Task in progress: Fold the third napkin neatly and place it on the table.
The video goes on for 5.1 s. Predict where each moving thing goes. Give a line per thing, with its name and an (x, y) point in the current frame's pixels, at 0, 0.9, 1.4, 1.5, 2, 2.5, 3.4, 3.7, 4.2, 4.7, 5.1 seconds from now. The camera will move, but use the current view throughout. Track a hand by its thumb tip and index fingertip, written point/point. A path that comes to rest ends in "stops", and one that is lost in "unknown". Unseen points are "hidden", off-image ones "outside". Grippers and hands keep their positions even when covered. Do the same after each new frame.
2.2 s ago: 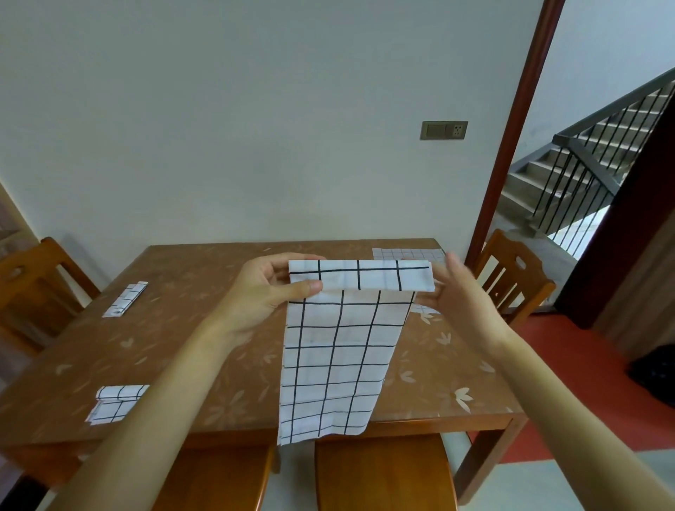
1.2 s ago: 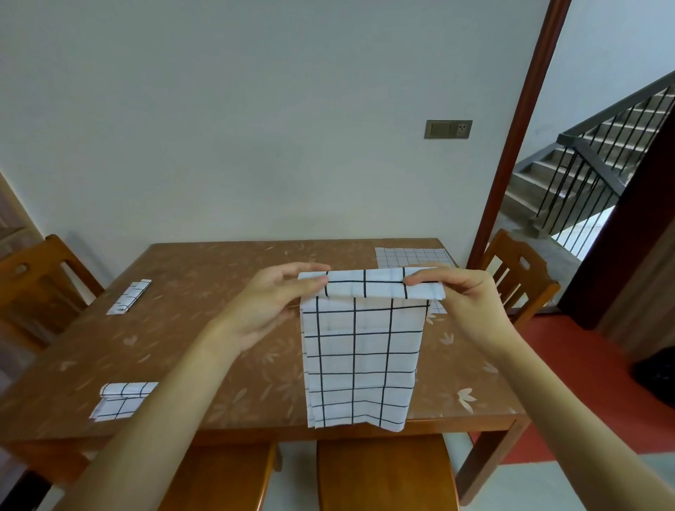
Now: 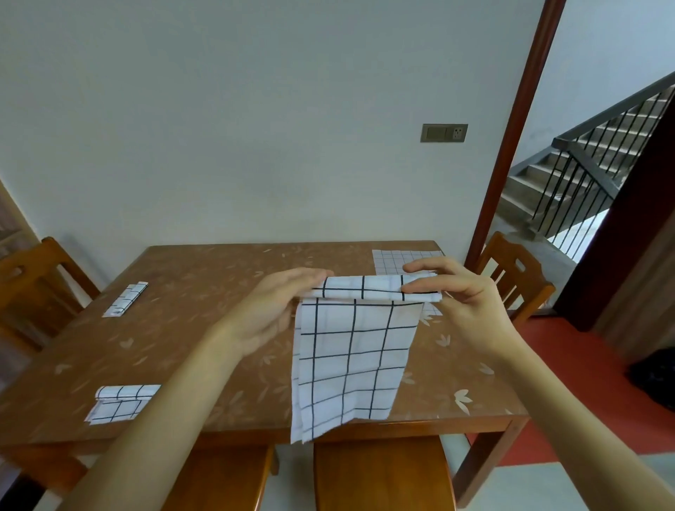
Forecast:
white checkered napkin: (354, 342) (359, 328) (357, 326) (360, 321) (364, 337) (356, 325) (364, 344) (363, 339) (370, 334) (372, 321) (375, 321)
left hand: (323, 274)/(334, 276) (325, 265)/(322, 247) (331, 288)/(332, 260) (330, 285)/(330, 258) (314, 259)/(321, 259) (326, 291)/(325, 268) (340, 327)/(339, 304) (332, 309)/(337, 296) (310, 267)/(340, 292) (335, 303)/(326, 274) (339, 318)/(329, 276)
right hand: (433, 298)/(405, 289) (421, 283)/(409, 274) (434, 291)/(411, 267) (430, 280)/(407, 265) (419, 285)/(428, 307) (429, 284)/(407, 267) (415, 292)/(404, 279) (409, 309)/(401, 292) (422, 302)/(411, 288) (432, 295)/(416, 290) (417, 303)/(405, 296)

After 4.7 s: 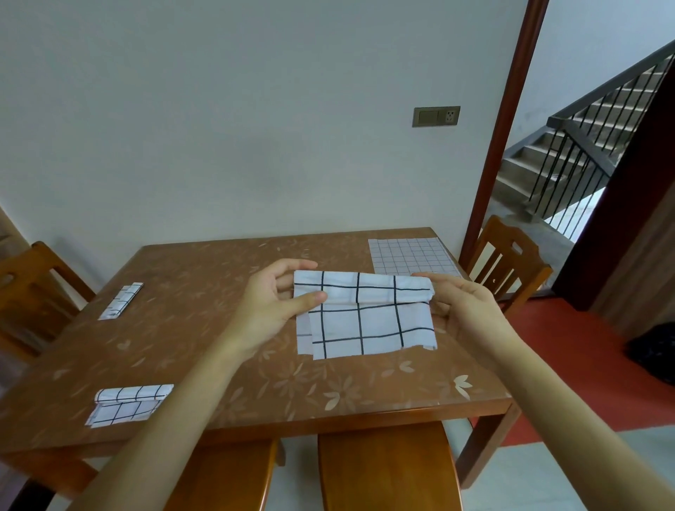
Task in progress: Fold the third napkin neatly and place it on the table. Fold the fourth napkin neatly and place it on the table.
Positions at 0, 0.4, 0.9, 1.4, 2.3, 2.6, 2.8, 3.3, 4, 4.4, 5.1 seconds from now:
white checkered napkin: (365, 313) (368, 313) (370, 335) (378, 370) (379, 381) (376, 381) (377, 381) (380, 387) (379, 390) (379, 385) (380, 384)
left hand: (325, 297)/(316, 267) (331, 312)/(320, 269) (315, 314)/(323, 294) (353, 355)/(349, 349) (360, 370)/(373, 356) (373, 391)/(368, 370) (366, 380)/(367, 374) (353, 390)/(362, 376) (363, 398)/(373, 380) (381, 395)/(369, 376) (419, 426)/(413, 421)
right hand: (426, 284)/(409, 279) (410, 292)/(398, 286) (410, 315)/(402, 323) (405, 348)/(405, 357) (397, 394)/(387, 360) (381, 385)/(385, 367) (390, 374)/(393, 365) (406, 374)/(396, 362) (380, 410)/(385, 385) (393, 384)/(399, 369) (486, 404)/(479, 400)

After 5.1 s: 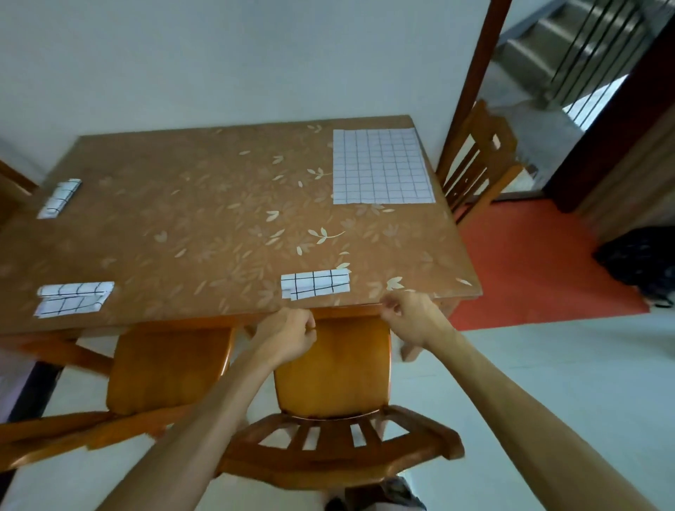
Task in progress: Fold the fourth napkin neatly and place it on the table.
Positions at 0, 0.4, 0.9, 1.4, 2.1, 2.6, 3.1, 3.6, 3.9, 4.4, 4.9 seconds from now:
white checkered napkin: (380, 165) (380, 165) (380, 165) (380, 165) (380, 165) (380, 165) (390, 156) (420, 136) (433, 137) (421, 108) (440, 68)
left hand: (316, 326)/(316, 321) (412, 287)/(411, 287) (527, 229)/(529, 226) (499, 148)/(485, 151) (411, 168)/(400, 179) (409, 185)/(398, 197) (409, 180)/(412, 180) (416, 105)/(412, 132) (431, 117)/(424, 128) (430, 95)/(423, 101) (462, 39)/(438, 46)
right hand: (383, 309)/(382, 304) (503, 296)/(490, 285) (629, 215)/(612, 206) (545, 129)/(538, 136) (438, 125)/(431, 128) (412, 132)/(410, 127) (408, 131)/(408, 127) (441, 115)/(432, 114) (495, 101)/(455, 97) (462, 58)/(460, 59) outside

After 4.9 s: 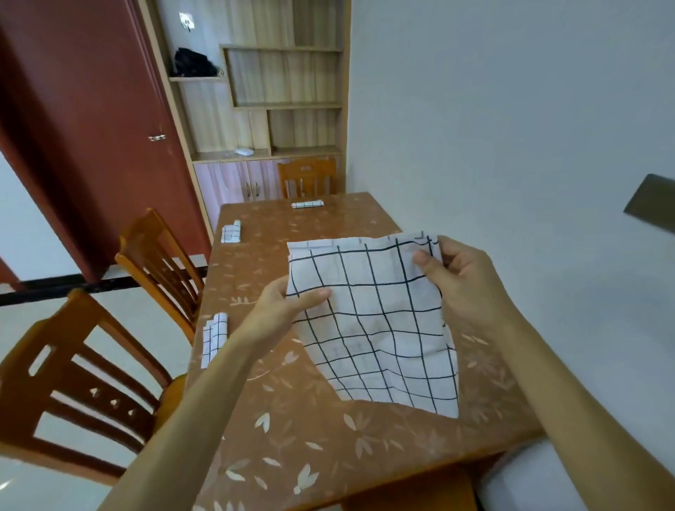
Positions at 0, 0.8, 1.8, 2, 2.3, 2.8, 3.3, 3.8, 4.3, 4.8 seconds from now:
white checkered napkin: (378, 321) (345, 306) (339, 354) (347, 330) (368, 319) (350, 295) (342, 314) (368, 313) (396, 320) (398, 324)
left hand: (330, 292)/(330, 279) (296, 261)/(297, 257) (339, 275)/(341, 264) (351, 266)/(344, 241) (309, 262)/(306, 269) (311, 208)/(308, 226) (322, 193)/(330, 204) (335, 239)/(335, 204) (348, 288)/(344, 248) (344, 280)/(345, 277)
right hand: (415, 251)/(403, 248) (416, 256)/(414, 250) (358, 284)/(357, 263) (368, 240)/(364, 243) (391, 223)/(392, 222) (391, 224)/(429, 238) (315, 249)/(368, 183) (390, 208)/(390, 221) (460, 171)/(452, 173) (410, 204)/(431, 158)

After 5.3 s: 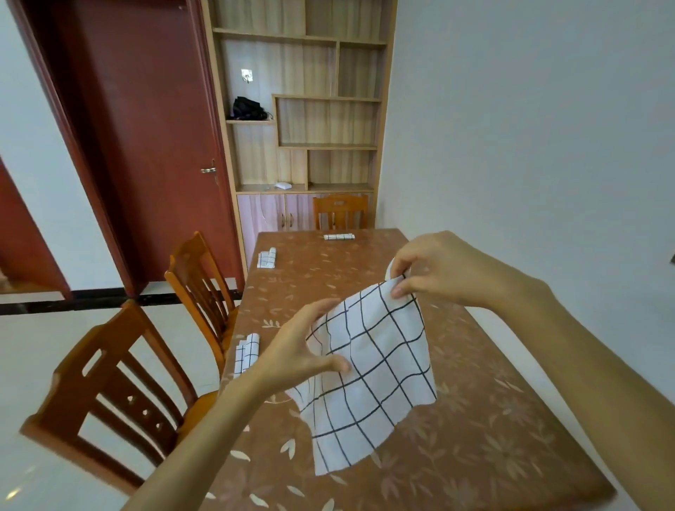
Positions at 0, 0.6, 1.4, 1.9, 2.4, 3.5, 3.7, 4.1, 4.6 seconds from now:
white checkered napkin: (369, 369) (375, 369) (408, 342) (414, 346) (411, 340) (404, 347) (395, 349) (341, 347) (339, 361)
left hand: (358, 362)/(342, 303) (289, 350)/(304, 351) (376, 275)/(379, 260) (361, 259)/(371, 251) (350, 246)/(357, 241) (335, 259)/(346, 239) (306, 255)/(323, 237) (262, 247)/(285, 253) (254, 280)/(273, 258)
right hand: (389, 293)/(389, 285) (434, 308)/(443, 292) (452, 277)/(443, 267) (456, 277)/(451, 260) (460, 286)/(453, 265) (460, 269)/(453, 269) (442, 265)/(435, 268) (409, 268)/(393, 275) (381, 267)/(367, 268)

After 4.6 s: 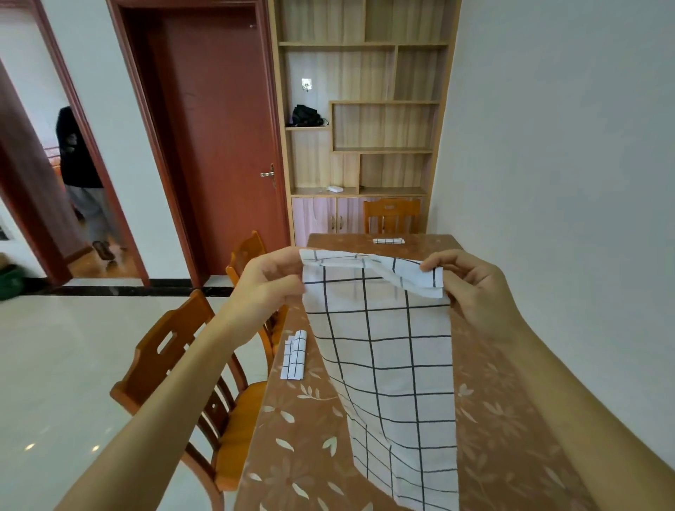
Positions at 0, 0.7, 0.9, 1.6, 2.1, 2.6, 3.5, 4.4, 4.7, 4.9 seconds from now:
white checkered napkin: (388, 363) (397, 360) (403, 363) (387, 352) (409, 348) (431, 359) (397, 360) (446, 365) (438, 357) (434, 365)
left hand: (310, 278)/(328, 258) (309, 265)/(323, 251) (306, 259)/(329, 264) (351, 263)/(349, 246) (350, 259)/(349, 248) (374, 300)/(378, 274) (373, 285)/(371, 258) (403, 318)/(402, 288) (391, 294)/(398, 285) (381, 290)/(401, 280)
right hand: (435, 273)/(421, 273) (447, 279)/(433, 272) (460, 278)/(445, 279) (439, 323)/(439, 269) (447, 304)/(444, 278) (470, 284)/(462, 273) (466, 301)/(448, 282) (479, 308)/(481, 293) (483, 302)/(481, 282) (493, 306)/(484, 292)

